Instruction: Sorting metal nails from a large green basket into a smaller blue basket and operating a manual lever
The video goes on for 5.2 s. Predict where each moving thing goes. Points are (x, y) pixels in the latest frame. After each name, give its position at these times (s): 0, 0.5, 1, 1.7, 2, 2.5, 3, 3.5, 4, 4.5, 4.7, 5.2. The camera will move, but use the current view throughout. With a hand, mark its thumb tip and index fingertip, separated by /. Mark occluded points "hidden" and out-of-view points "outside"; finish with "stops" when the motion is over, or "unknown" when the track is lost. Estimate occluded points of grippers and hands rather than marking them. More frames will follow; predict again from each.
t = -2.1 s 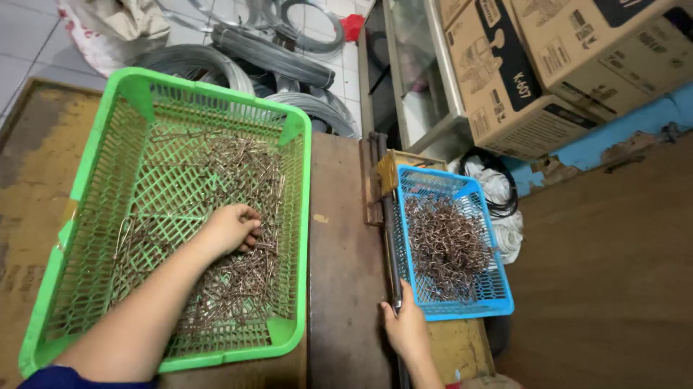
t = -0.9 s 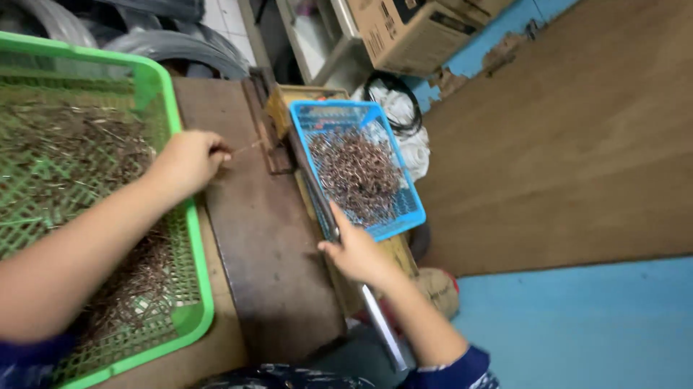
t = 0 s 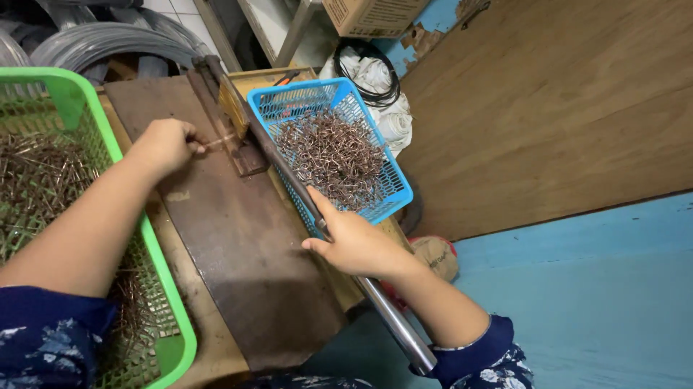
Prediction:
long steel lever handle: (302, 194) (302, 204) (296, 216) (298, 218) (299, 215) (298, 216) (296, 218) (299, 220) (295, 216) (295, 220) (289, 217) (310, 179)
U-shaped copper wire nail: (219, 142) (239, 133) (243, 133) (236, 138) (236, 138) (236, 138) (236, 138) (236, 138) (236, 138) (233, 143) (229, 144) (240, 147)
left hand: (204, 149)/(205, 145) (229, 138)/(230, 132) (230, 137)/(231, 132) (280, 157)/(280, 146) (342, 201)/(337, 170) (343, 200)/(338, 170) (340, 202)/(335, 176) (338, 204)/(342, 169) (338, 195)/(325, 158) (221, 147)/(220, 140) (217, 140)/(218, 139) (226, 150)/(228, 149)
right hand: (305, 247)/(309, 188) (301, 255)/(303, 199) (296, 257)/(299, 208) (299, 254)/(304, 218) (294, 256)/(307, 232) (295, 253)/(304, 234) (301, 250)/(306, 238) (303, 252)/(306, 240) (299, 247)/(308, 233) (294, 252)/(301, 208) (292, 254)/(296, 209) (322, 230)/(317, 172)

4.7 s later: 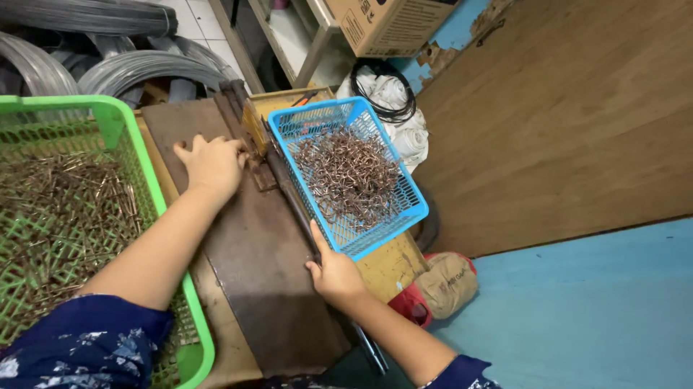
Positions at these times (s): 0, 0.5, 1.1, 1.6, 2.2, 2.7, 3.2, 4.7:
long steel lever handle: (306, 229) (327, 192) (319, 224) (311, 236) (316, 229) (317, 216) (318, 220) (320, 223)
left hand: (241, 155)/(242, 154) (249, 165)/(250, 164) (181, 185)/(185, 189) (236, 168)/(222, 109) (165, 206)/(167, 191) (79, 213)/(29, 197) (84, 222)/(60, 228) (113, 233)/(81, 216)
right hand: (309, 266)/(313, 221) (338, 241)/(334, 185) (314, 271)/(331, 217) (305, 270)/(322, 225) (311, 262)/(323, 222) (316, 250)/(325, 213) (316, 252)/(324, 215) (315, 256)/(326, 219)

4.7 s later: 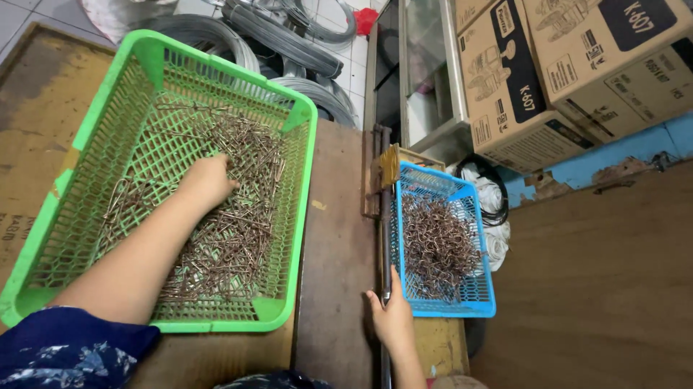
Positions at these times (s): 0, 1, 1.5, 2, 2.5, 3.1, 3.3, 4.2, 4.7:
long steel lever handle: (387, 267) (425, 243) (423, 249) (421, 251) (413, 260) (393, 269) (390, 277) (382, 271) (381, 268)
U-shaped copper wire nail: hidden (349, 186) (358, 186) (364, 186) (374, 187) (377, 192) stops
left hand: (241, 188)/(228, 166) (334, 180)/(333, 181) (340, 175)/(339, 180) (344, 178)/(342, 183) (363, 188)/(363, 178) (370, 193)/(378, 172) (434, 265)/(437, 237) (419, 278)/(426, 250) (420, 277)/(426, 248)
right hand: (369, 293)/(393, 267) (415, 290)/(429, 244) (409, 293)/(425, 250) (407, 294)/(425, 250) (397, 296)/(419, 256) (379, 298)/(398, 266) (377, 299)/(392, 278) (366, 300)/(382, 295) (366, 298)/(387, 289)

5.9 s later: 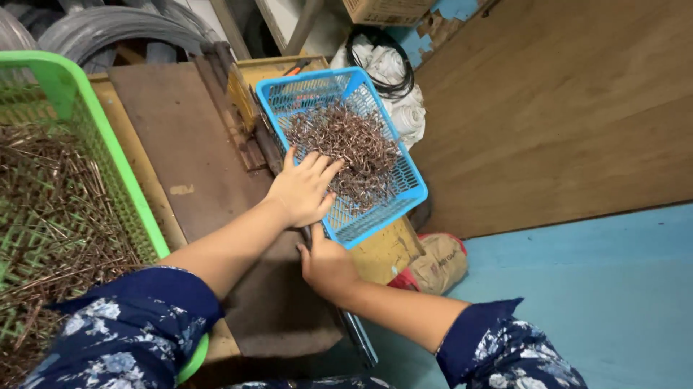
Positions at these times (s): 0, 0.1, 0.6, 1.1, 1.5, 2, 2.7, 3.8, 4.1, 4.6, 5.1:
long steel lever handle: (300, 214) (301, 212) (295, 215) (315, 184) (313, 169) (296, 216) (301, 214) (310, 196) (309, 195) (309, 200) (308, 204)
U-shaped copper wire nail: (246, 139) (246, 139) (242, 145) (238, 151) (227, 183) hidden hidden hidden hidden hidden hidden
left hand: (333, 197)/(340, 164) (335, 198)/(341, 163) (234, 142)/(220, 109) (236, 158)/(233, 152) (216, 180)/(210, 175) (251, 118)/(263, 103) (208, 231)/(203, 201) (121, 304)/(87, 258) (94, 285)/(73, 252) (61, 240)/(48, 204) (21, 219)/(5, 198)
right hand: (299, 249)/(314, 229) (299, 248)/(315, 228) (293, 256)/(304, 208) (317, 234)/(320, 172) (325, 228)/(324, 161) (293, 254)/(303, 206) (298, 249)/(308, 208) (306, 228)/(314, 196) (306, 230)/(314, 198) (305, 232)/(313, 201) (304, 235)/(312, 203)

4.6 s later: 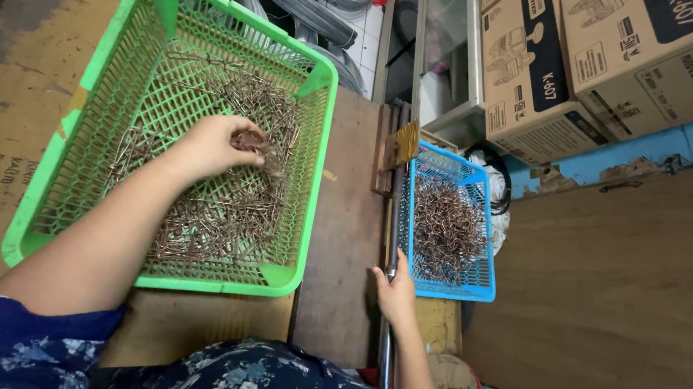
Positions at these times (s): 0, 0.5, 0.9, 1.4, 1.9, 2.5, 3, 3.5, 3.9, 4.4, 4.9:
long steel lever handle: (393, 246) (392, 248) (391, 248) (391, 249) (393, 250) (428, 234) (421, 243) (402, 247) (395, 247) (397, 251) (387, 253)
U-shaped copper wire nail: hidden (240, 130) (251, 146) (239, 146) (300, 135) (388, 161) (399, 163) (416, 166) (438, 164) stops
left hand: (262, 165)/(268, 140) (253, 139)/(250, 123) (257, 149)/(255, 150) (239, 120)/(245, 128) (267, 154)/(269, 147) (351, 162)/(349, 161) (368, 167)/(371, 162) (372, 168)/(373, 163) (406, 182)/(416, 166) (440, 258)/(447, 233) (429, 261)/(442, 237)
right hand: (375, 269)/(395, 249) (375, 270)/(394, 250) (375, 270)/(395, 250) (375, 270)/(394, 251) (373, 275)/(400, 244) (411, 277)/(432, 236) (405, 280)/(426, 242) (386, 278)/(406, 247) (381, 274)/(400, 249) (374, 279)/(393, 263) (371, 278)/(385, 271)

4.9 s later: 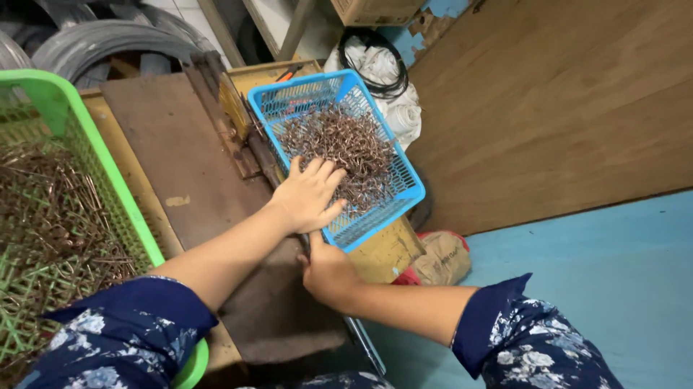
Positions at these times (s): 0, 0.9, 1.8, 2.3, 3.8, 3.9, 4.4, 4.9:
long steel lever handle: (300, 225) (297, 219) (322, 181) (295, 226) (301, 204) stops
U-shaped copper wire nail: (239, 146) (239, 146) (242, 183) hidden hidden hidden hidden hidden
left hand: (343, 205)/(343, 173) (323, 185)/(324, 159) (220, 172)/(217, 167) (182, 192)/(178, 196) (107, 251)/(19, 217) (103, 255)/(53, 236) (93, 251)/(46, 198) (80, 225)/(68, 206)
right hand: (300, 258)/(310, 241) (297, 253)/(308, 222) (332, 220)/(318, 164) (300, 266)/(299, 215) (311, 243)/(310, 199) (311, 244)/(311, 200) stops

